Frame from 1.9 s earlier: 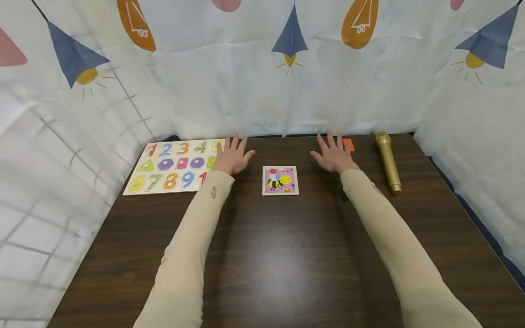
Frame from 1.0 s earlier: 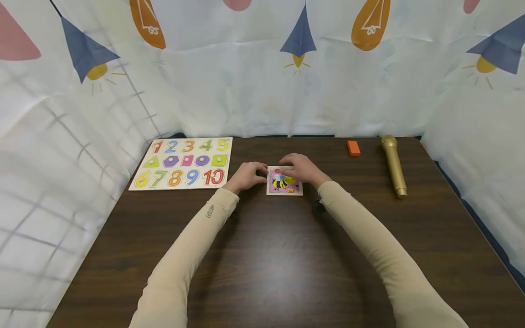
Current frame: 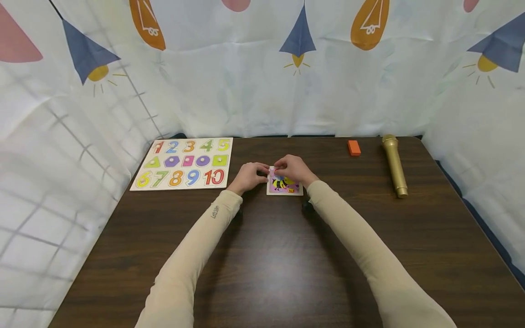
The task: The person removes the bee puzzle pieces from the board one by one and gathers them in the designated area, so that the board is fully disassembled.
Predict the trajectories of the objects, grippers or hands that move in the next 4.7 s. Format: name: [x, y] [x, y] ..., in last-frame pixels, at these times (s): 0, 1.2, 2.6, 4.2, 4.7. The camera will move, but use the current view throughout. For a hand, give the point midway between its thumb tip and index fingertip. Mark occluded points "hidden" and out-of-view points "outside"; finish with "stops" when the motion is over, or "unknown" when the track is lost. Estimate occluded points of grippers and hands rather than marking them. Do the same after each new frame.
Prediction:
pink jigsaw corner piece with red patch: [273, 171] [272, 171] [273, 171] [302, 161] [310, 163]
right hand: [266, 170] [264, 172] [266, 172] [297, 160] [306, 161]

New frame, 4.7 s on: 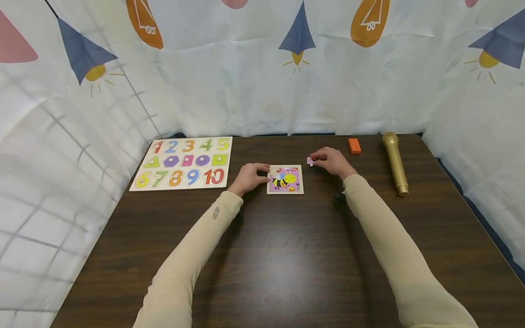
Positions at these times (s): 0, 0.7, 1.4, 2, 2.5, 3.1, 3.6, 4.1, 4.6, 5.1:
right hand: [306, 160] [305, 160] [305, 161] [294, 160] [271, 170] stops

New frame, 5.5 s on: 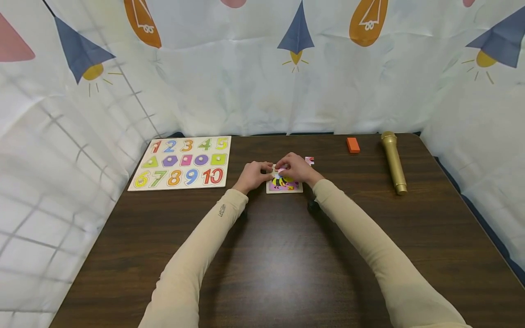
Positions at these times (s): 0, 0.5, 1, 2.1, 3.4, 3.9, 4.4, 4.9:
pink jigsaw edge piece with red tab: [281, 170] [281, 169] [282, 168] [282, 168] [285, 166] [323, 160] stops
right hand: [270, 172] [271, 171] [272, 170] [273, 170] [279, 167] [318, 159] stops

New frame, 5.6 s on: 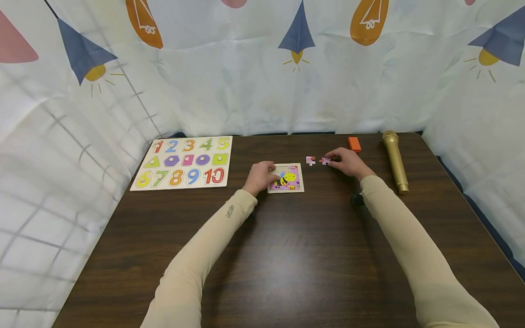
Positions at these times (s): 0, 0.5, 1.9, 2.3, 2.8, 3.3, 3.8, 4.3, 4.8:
right hand: [321, 160] [315, 160] [284, 174] [285, 175] [284, 174] [284, 174] [285, 172] stops

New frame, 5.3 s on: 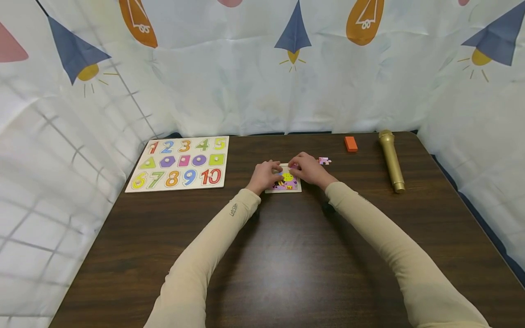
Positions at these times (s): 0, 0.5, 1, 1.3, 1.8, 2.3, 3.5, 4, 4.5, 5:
pink jigsaw corner piece with yellow tab: [292, 169] [292, 169] [292, 169] [292, 169] [293, 167] [291, 167] [325, 155] [338, 161] stops
right hand: [282, 170] [282, 170] [282, 170] [283, 169] [285, 168] [283, 167] [320, 159] [333, 161] stops

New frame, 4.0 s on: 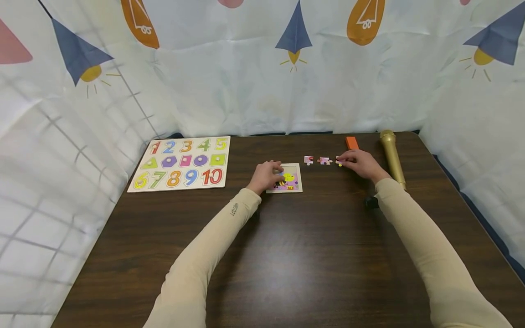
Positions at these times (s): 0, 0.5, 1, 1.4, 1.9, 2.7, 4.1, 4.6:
right hand: [334, 161] [334, 161] [334, 162] [334, 162] [323, 157] [268, 176] [260, 183] [258, 183]

